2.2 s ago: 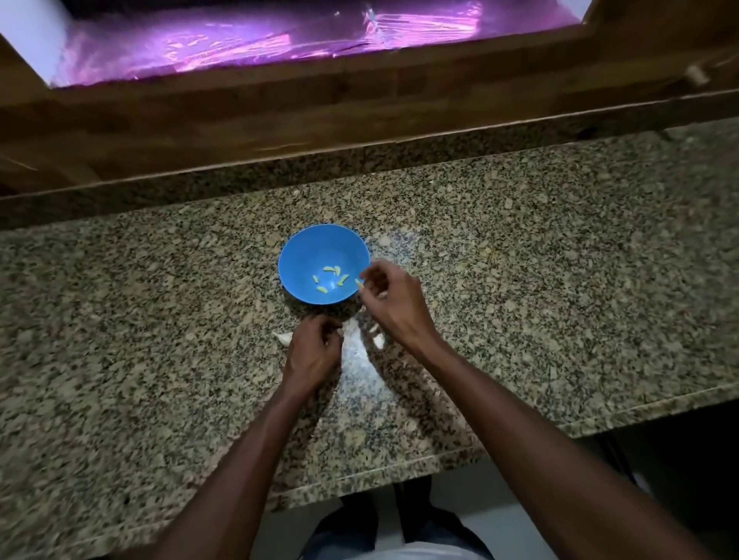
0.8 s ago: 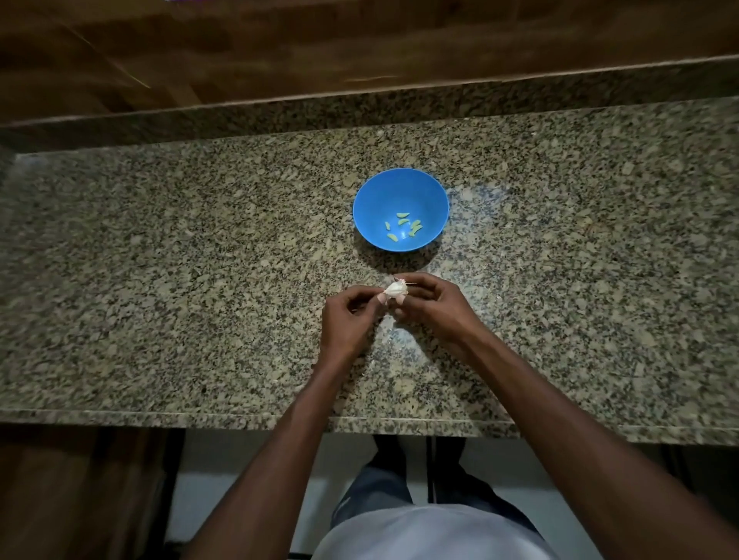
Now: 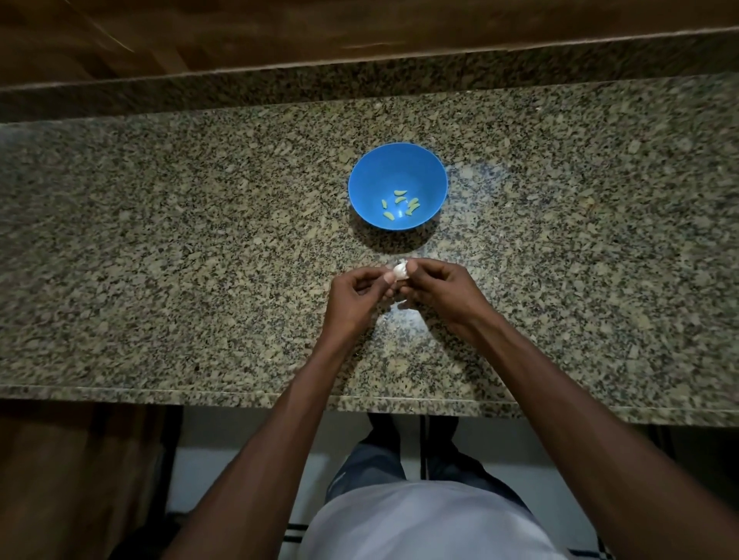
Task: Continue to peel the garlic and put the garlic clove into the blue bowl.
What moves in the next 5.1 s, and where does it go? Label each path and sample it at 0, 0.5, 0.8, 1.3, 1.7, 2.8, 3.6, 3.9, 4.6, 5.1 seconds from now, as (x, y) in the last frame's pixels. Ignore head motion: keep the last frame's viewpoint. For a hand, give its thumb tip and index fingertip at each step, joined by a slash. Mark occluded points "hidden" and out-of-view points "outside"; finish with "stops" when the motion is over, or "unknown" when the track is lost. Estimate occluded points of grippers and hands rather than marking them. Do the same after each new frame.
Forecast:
garlic clove: hidden hidden hidden hidden (378, 281) (400, 279) hidden hidden (405, 288) (406, 286)
left hand: (390, 278)/(390, 274) (390, 286)/(390, 285) (397, 276)/(394, 269) (399, 278)/(393, 279) (373, 286)/(372, 281) (400, 282)/(397, 279) (385, 294)/(379, 277) (383, 293)/(378, 276) (401, 292)/(400, 283) (393, 280)/(401, 279)
right hand: (408, 267)/(399, 268) (402, 274)/(399, 273) (401, 276)/(402, 276) (398, 283)/(407, 276) (406, 262)/(405, 255) (406, 283)/(403, 281) (414, 297)/(417, 296) (418, 303)/(418, 300) (406, 289)/(409, 295) (412, 280)/(412, 292)

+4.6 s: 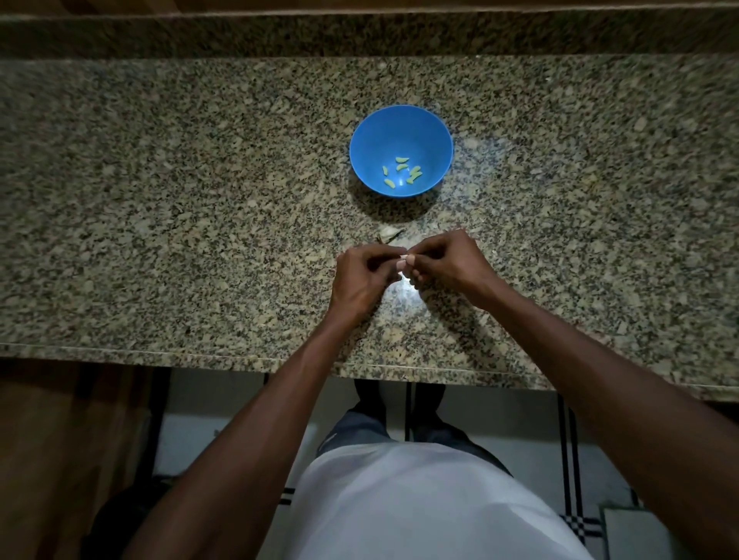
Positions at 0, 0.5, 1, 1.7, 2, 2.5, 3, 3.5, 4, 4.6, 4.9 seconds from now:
left hand: (401, 261)/(399, 252) (393, 248)/(400, 248) (381, 259)/(385, 248) (378, 258)/(384, 248) (377, 256)/(382, 248) (375, 254)/(380, 246) (375, 253)/(381, 248) (376, 254)/(382, 249) (402, 260)/(405, 249) (388, 262)/(387, 269) (389, 262)/(394, 274)
right hand: (406, 258)/(408, 264) (411, 250)/(411, 262) (421, 258)/(415, 257) (422, 268)/(421, 275) (423, 253)/(415, 248) (430, 262)/(421, 268) (418, 263)/(424, 271) (418, 272)/(424, 274) (410, 261)/(411, 260) (405, 257)/(404, 270) (404, 259)/(410, 277)

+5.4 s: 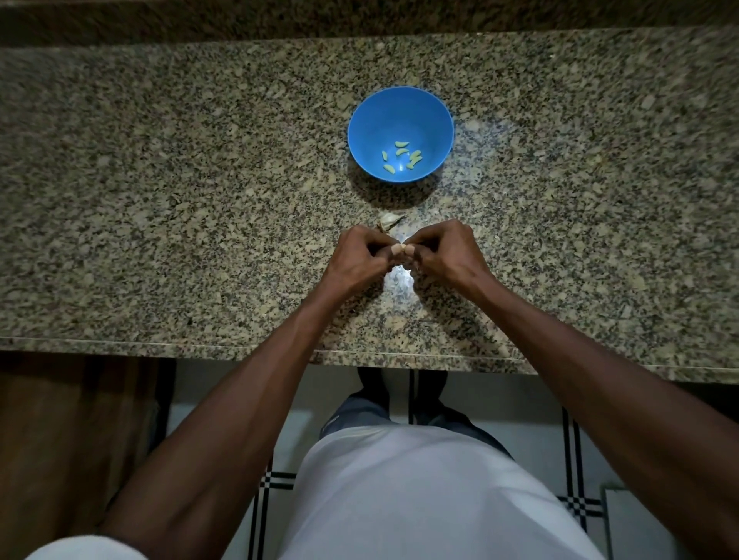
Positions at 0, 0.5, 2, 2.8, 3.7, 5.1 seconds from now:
garlic clove: (403, 248) (400, 248) (403, 239) (404, 243) (397, 237) (398, 233)
left hand: (398, 249)/(398, 247) (395, 250)/(398, 252) (395, 240)/(394, 237) (396, 252)/(392, 237) (398, 246)/(390, 240) (403, 231)/(393, 237)

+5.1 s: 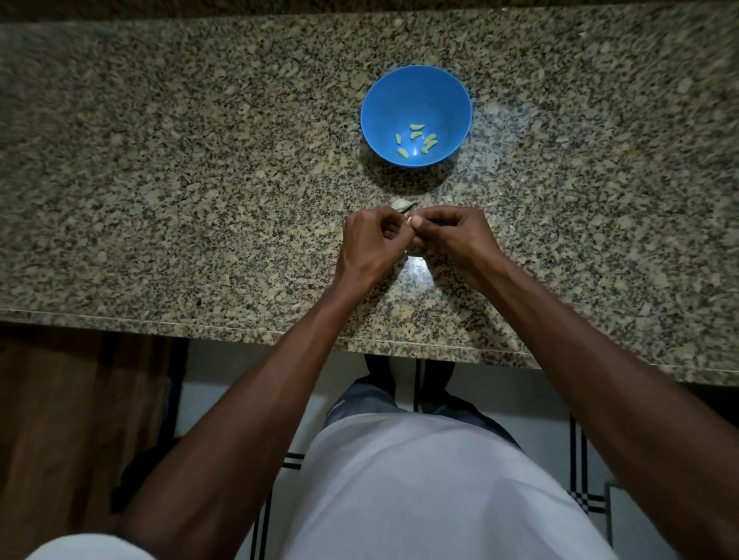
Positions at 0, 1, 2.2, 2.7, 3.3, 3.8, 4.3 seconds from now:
garlic clove: (409, 219) (407, 216) (444, 210) (449, 209) stops
garlic skin scraps: hidden hidden (425, 256) (425, 256) (425, 256) (425, 256) (399, 268)
left hand: (414, 218)/(404, 223) (412, 215)/(397, 220) (389, 233)/(385, 231) (370, 236)/(372, 230) (354, 247)/(374, 226) (376, 272)/(376, 237) (398, 273)/(396, 254)
right hand: (413, 225)/(413, 222) (410, 223)/(407, 219) (451, 208)/(448, 206) (464, 207)/(453, 211) (453, 241)/(443, 234) (429, 260)/(421, 253) (409, 276)/(406, 271)

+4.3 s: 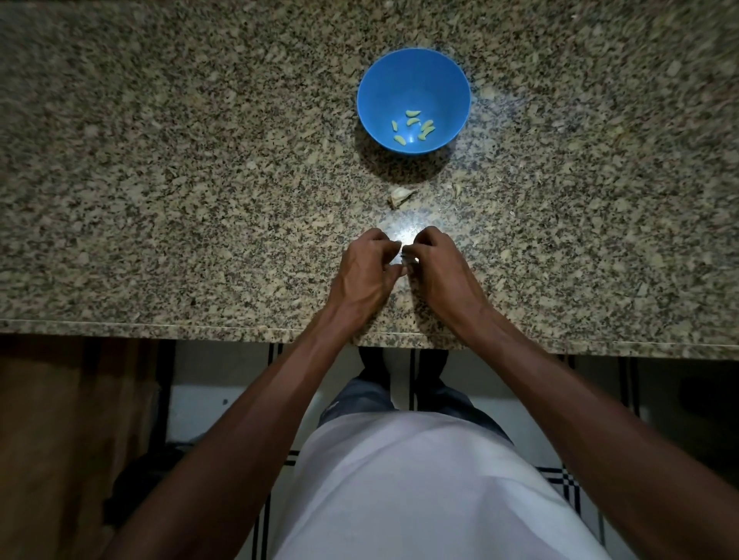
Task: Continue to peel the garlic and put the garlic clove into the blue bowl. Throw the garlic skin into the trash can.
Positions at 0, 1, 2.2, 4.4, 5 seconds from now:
garlic skin scraps: (410, 257) (399, 243) outside (101, 548) hidden
left hand: (402, 264)/(398, 244) (385, 241)/(382, 241) outside (143, 526)/(144, 515) (96, 549)/(117, 526)
right hand: (412, 266)/(409, 261) (404, 234)/(403, 234) outside (141, 513)/(137, 517) (106, 514)/(108, 515)

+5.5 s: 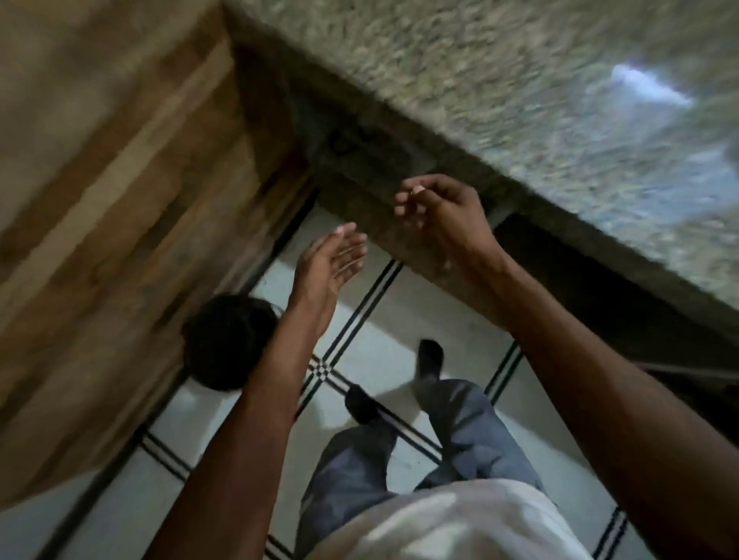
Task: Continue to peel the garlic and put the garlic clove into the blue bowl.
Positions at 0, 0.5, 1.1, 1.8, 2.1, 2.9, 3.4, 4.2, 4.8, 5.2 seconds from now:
left hand: (342, 234)/(356, 229) outside outside outside outside outside outside outside outside outside
right hand: (420, 189)/(405, 189) outside outside outside outside outside outside outside outside outside

